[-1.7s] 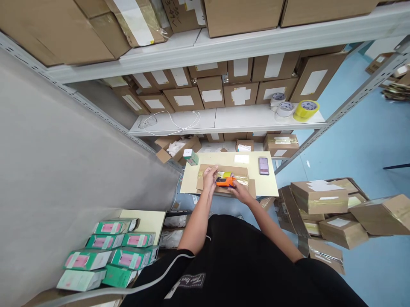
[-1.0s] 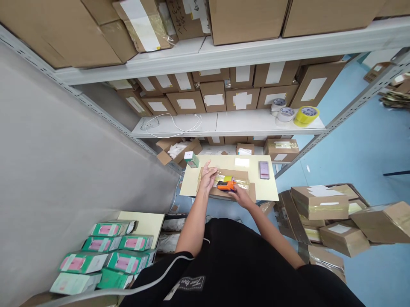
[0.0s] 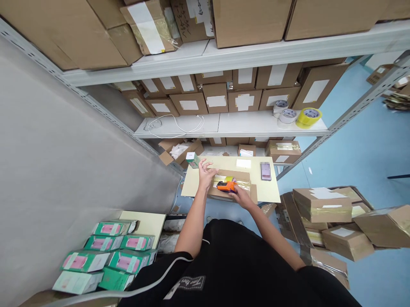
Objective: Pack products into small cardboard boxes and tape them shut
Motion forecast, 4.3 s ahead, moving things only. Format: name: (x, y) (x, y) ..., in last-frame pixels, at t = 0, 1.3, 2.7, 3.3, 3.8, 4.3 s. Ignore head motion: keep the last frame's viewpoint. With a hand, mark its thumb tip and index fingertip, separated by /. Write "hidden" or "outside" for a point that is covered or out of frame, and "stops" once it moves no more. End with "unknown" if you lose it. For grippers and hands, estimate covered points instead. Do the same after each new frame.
orange and blue tape dispenser: (226, 185) (218, 179) (218, 179) (258, 182) (273, 186) (267, 190)
left hand: (218, 169)/(206, 159) (194, 175)/(189, 177) (207, 184)/(203, 173) (205, 182)/(204, 173) (207, 183)/(205, 174) (209, 179)/(204, 173)
right hand: (230, 192)/(234, 193) (217, 179)/(224, 180) (216, 178)/(224, 177) (257, 180)/(266, 182) (270, 186)/(279, 187) (266, 188)/(271, 190)

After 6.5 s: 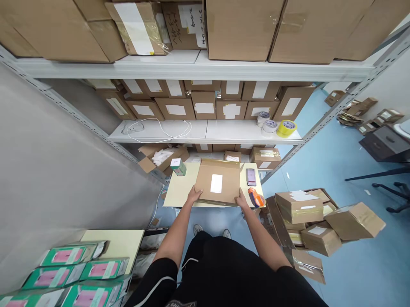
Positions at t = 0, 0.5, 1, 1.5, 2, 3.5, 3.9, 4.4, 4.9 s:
small cardboard shipping box: hidden (217, 179) (216, 183) (216, 188) (214, 181) (132, 306) outside outside outside

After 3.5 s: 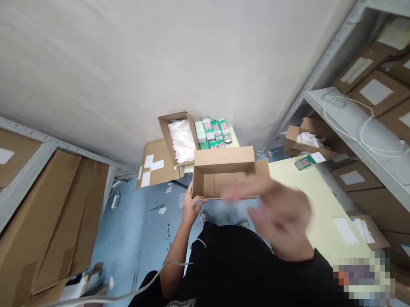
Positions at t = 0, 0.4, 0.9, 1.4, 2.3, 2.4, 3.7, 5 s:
small cardboard shipping box: (224, 176) (194, 185) (189, 182) (189, 182) (283, 186) (299, 192) (327, 194) (322, 190)
green product carton: (309, 161) (309, 161) (309, 161) (309, 161) (309, 161) (309, 161) (311, 152) (322, 186)
white plastic packet: hidden hidden hidden (177, 144) (274, 187) (288, 191) (328, 192) hidden
left hand: (204, 199)/(203, 199) (174, 206)/(173, 207) (170, 200)/(170, 201) (169, 203)/(168, 204) (254, 193)/(253, 193) (266, 194)/(265, 194) (314, 151)/(311, 146) (321, 175)/(324, 168)

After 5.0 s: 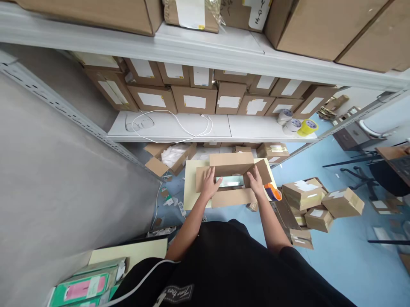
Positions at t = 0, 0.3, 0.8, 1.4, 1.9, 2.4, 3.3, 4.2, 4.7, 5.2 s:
small cardboard shipping box: (232, 179) (233, 180) (240, 186) (233, 262) outside outside outside (230, 239) (242, 191) (239, 178)
green product carton: (231, 182) (238, 181) (253, 194) (248, 274) outside outside outside (244, 237) (253, 195) (243, 181)
white plastic packet: hidden hidden hidden hidden hidden outside outside (243, 247) (254, 196) (243, 180)
left hand: (222, 179)/(215, 169) (224, 202)/(219, 185) (235, 212)/(234, 216) outside outside outside outside (239, 280)/(241, 285) (236, 215)/(236, 219) (223, 191)/(214, 178)
right hand: (248, 172)/(253, 164) (250, 181)/(253, 171) (268, 196)/(263, 181) (250, 272)/(233, 249) outside outside outside (262, 237)/(253, 228) (274, 199)/(269, 188) (264, 192)/(265, 181)

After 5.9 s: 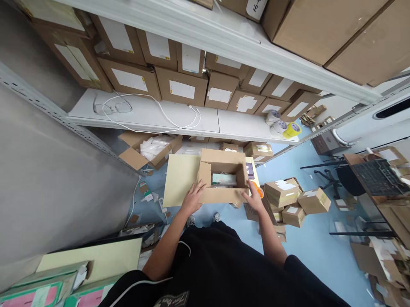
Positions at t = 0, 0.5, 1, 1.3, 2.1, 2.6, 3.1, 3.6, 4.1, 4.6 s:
small cardboard shipping box: (223, 177) (224, 174) (222, 172) (225, 172) (232, 179) (235, 178) (235, 180) (242, 179) (249, 178) (248, 179)
orange and blue tape dispenser: (258, 190) (258, 190) (258, 190) (258, 190) (255, 188) (260, 184) (253, 175) (253, 178) (253, 177) (259, 175)
left hand: (202, 204)/(207, 185) (203, 182)/(197, 174) (212, 167)/(208, 156) (224, 158)/(218, 149) (240, 186)/(233, 175) (243, 185)/(235, 173) (243, 185)/(236, 174) (246, 170)/(241, 167) (257, 168)/(252, 171) (237, 163)/(235, 166)
right hand: (242, 192)/(247, 180) (247, 184)/(250, 179) (243, 181)/(244, 177) (242, 181)/(244, 177) (255, 192)/(256, 190) (260, 189)/(260, 186) (255, 182)/(252, 177) (254, 184)/(251, 178) (256, 182)/(252, 177) (261, 176)/(260, 177)

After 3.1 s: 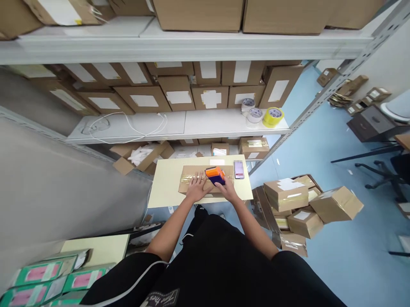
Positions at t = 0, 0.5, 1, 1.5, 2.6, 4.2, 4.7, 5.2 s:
small cardboard shipping box: (206, 182) (205, 180) (204, 180) (205, 181) (208, 184) (189, 180) (160, 183) hidden
orange and blue tape dispenser: (216, 176) (218, 178) (215, 178) (222, 175) (214, 177) (202, 180) (142, 176) (178, 174)
left hand: (212, 187)/(207, 175) (204, 171)/(206, 168) (209, 168)/(209, 171) (189, 164)/(190, 168) (180, 181)/(179, 183) (163, 172)/(166, 177) (141, 171)/(146, 171) unknown
right hand: (217, 183)/(218, 178) (218, 185)/(218, 179) (217, 183)/(217, 178) (223, 176)/(227, 177) (214, 174)/(219, 174) (205, 175)/(215, 182) (142, 173)/(157, 173) (178, 170)/(190, 173)

